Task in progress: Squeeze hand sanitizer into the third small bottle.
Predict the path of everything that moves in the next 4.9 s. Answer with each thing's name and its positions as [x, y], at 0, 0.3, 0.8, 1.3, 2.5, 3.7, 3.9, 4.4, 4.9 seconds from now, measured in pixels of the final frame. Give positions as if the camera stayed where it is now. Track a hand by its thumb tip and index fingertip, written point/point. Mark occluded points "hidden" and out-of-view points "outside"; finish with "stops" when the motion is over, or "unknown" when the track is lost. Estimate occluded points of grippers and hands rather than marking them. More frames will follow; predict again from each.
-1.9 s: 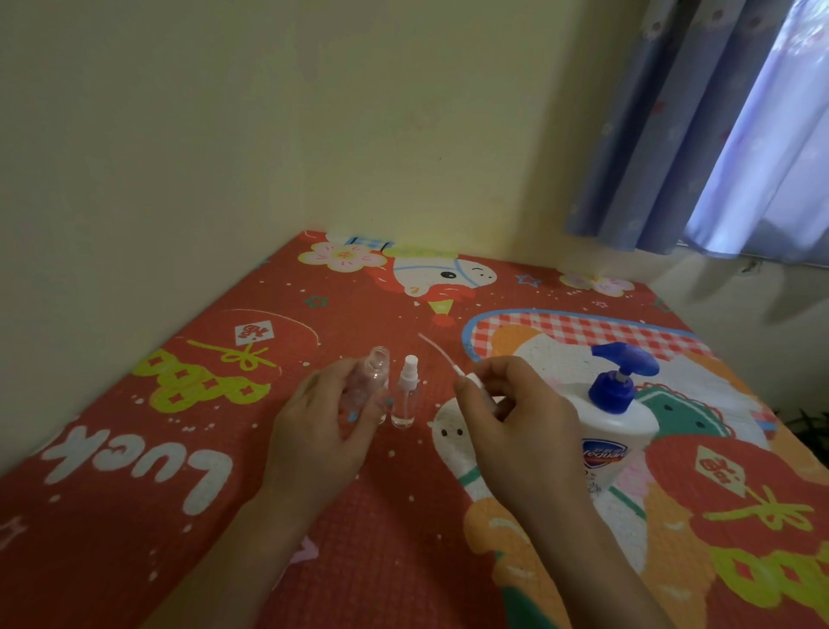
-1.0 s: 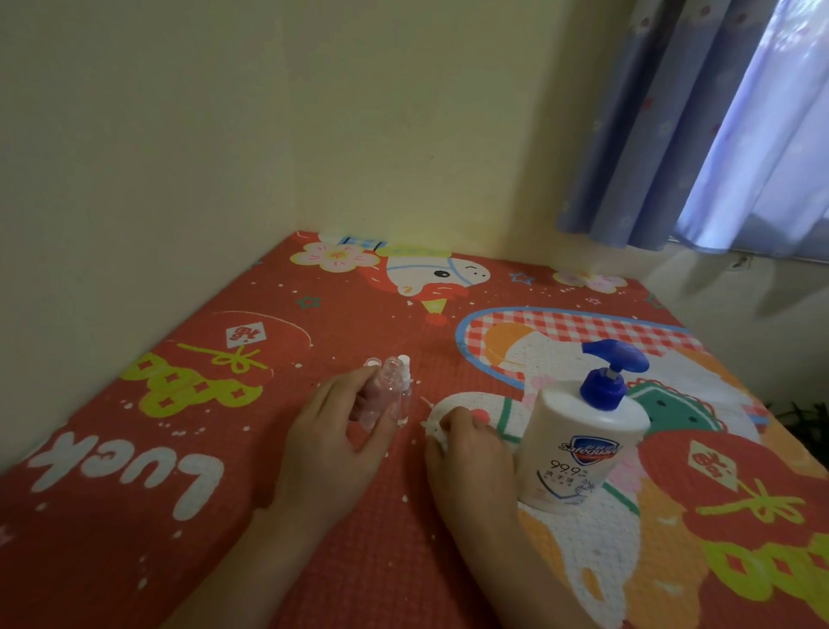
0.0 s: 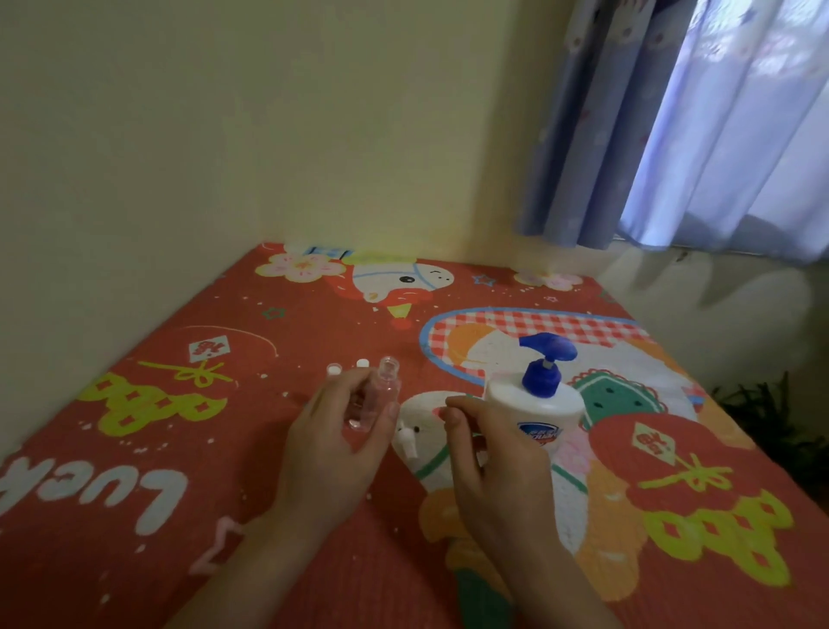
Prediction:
small clear plastic bottle: [377, 394] [419, 391] [478, 381] [487, 376] [481, 371] [489, 366] [485, 370] [481, 374] [487, 368]
left hand: [393, 404]/[381, 374] [434, 401]/[428, 368] [486, 392]/[488, 366] [496, 379]/[495, 343] [500, 380]/[502, 351] [509, 375]/[503, 344] [506, 381]/[503, 348] [507, 381]/[502, 354] [512, 373]/[507, 342]
right hand: [452, 414]/[444, 405] [537, 389]/[518, 405] [576, 323]/[542, 334] [550, 328]/[532, 331] [543, 329]/[515, 357] [544, 323]/[513, 360] [540, 329]/[513, 360] [537, 332]/[514, 355] [545, 318]/[510, 358]

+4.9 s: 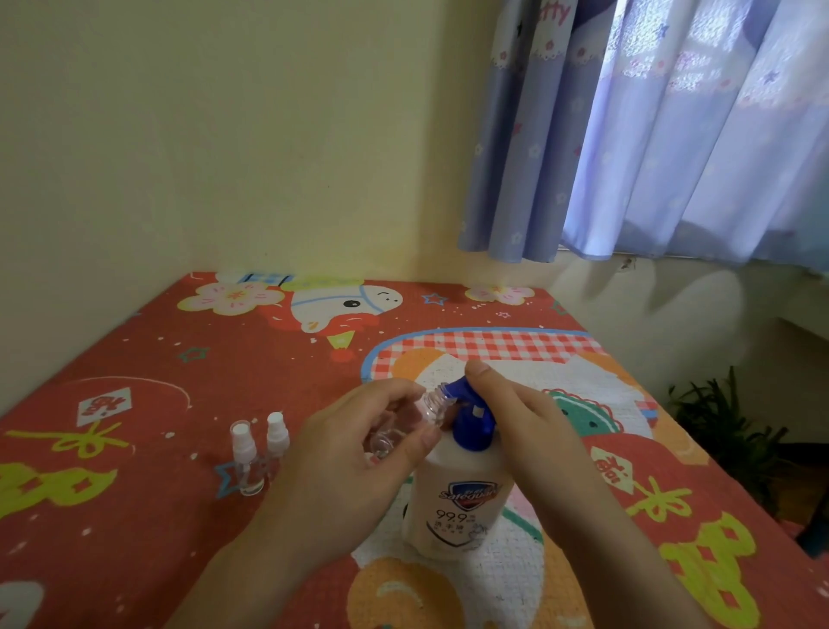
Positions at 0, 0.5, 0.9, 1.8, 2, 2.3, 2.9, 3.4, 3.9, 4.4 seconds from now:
left hand: [433, 429]/[430, 387] [433, 439]/[430, 404] [431, 437]/[429, 405] [435, 432]/[431, 395] [434, 438]/[430, 399] [433, 438]/[429, 402] [435, 428]/[434, 397] [438, 434]/[435, 397] [434, 436]/[431, 403] [438, 428]/[436, 395]
right hand: [470, 357]/[436, 405] [464, 377]/[442, 405] [462, 376]/[440, 404] [466, 369]/[439, 409] [465, 377]/[439, 404] [463, 382]/[440, 395] [471, 362]/[435, 405] [468, 371]/[439, 407] [465, 379]/[439, 396] [472, 362]/[436, 404]

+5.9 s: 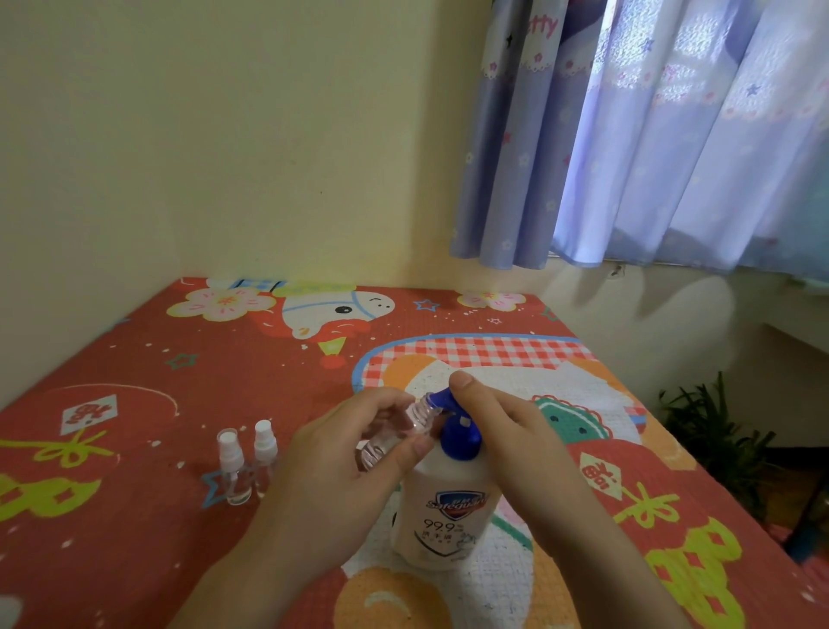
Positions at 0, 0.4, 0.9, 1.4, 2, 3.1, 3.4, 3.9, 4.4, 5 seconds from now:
right hand: [458, 370]/[421, 406] [453, 382]/[427, 415] [449, 387]/[426, 404] [455, 371]/[422, 417] [448, 393]/[429, 416] [454, 372]/[423, 415] [450, 388]/[427, 411] [453, 376]/[427, 412] [456, 368]/[429, 408] [451, 390]/[429, 411]

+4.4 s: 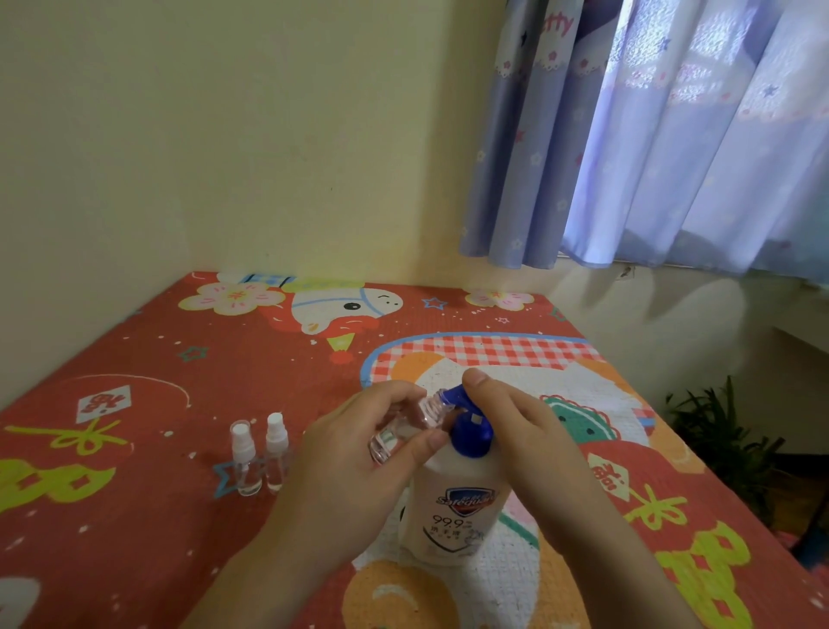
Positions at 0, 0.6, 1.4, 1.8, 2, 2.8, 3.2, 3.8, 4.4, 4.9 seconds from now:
right hand: [469, 365]/[441, 404] [463, 387]/[441, 407] [470, 367]/[433, 401] [465, 376]/[437, 409] [462, 388]/[442, 406] [471, 368]/[435, 407] [467, 378]/[440, 408] [465, 375]/[436, 410] [469, 369]/[439, 411] [461, 389]/[440, 404]

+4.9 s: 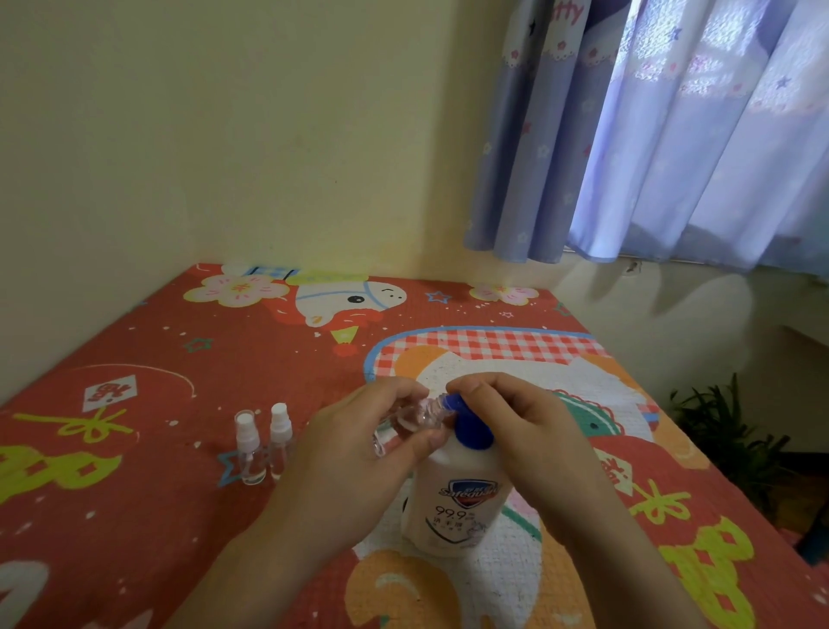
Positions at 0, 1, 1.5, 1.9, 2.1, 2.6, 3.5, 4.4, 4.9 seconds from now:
right hand: [465, 381]/[444, 395] [474, 360]/[437, 399] [467, 381]/[450, 375] [469, 369]/[441, 407] [477, 358]/[435, 402] [472, 365]/[438, 408] [479, 362]/[431, 399] [466, 377]/[456, 374] [468, 367]/[448, 387]

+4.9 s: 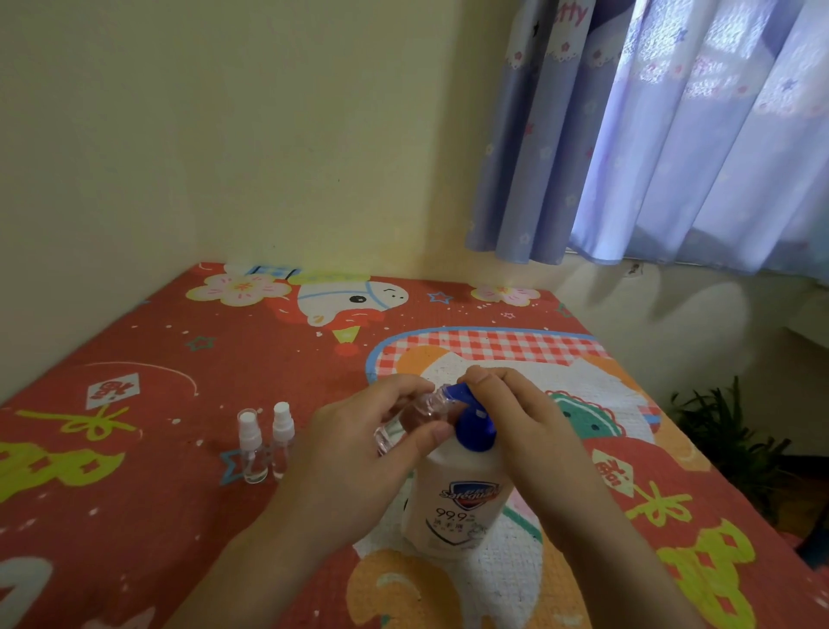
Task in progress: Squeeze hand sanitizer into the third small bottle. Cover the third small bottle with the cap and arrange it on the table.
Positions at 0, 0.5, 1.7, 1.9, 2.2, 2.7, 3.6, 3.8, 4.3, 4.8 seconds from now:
small clear plastic bottle: [414, 419] [415, 418] [413, 415] [412, 414] [409, 414] [400, 405] [371, 408] [344, 421] [288, 459] [274, 470]
white hand sanitizer bottle with blue pump: [462, 486] [462, 486] [462, 486] [462, 486] [460, 482] [462, 463] [471, 443] stops
left hand: [444, 425]/[440, 383] [446, 425]/[440, 381] [441, 422]/[438, 380] [442, 419]/[439, 380] [436, 420]/[433, 379] [424, 399]/[420, 376] [391, 406]/[389, 378] [369, 422]/[363, 395] [319, 460]/[313, 431] [301, 479]/[289, 441]
right hand: [471, 368]/[450, 387] [477, 363]/[446, 390] [480, 359]/[435, 396] [477, 366]/[435, 396] [439, 459]/[439, 393] [447, 454]/[456, 399] [470, 432]/[497, 371] [482, 443]/[515, 396] [416, 484]/[414, 483] [333, 488]/[349, 466]

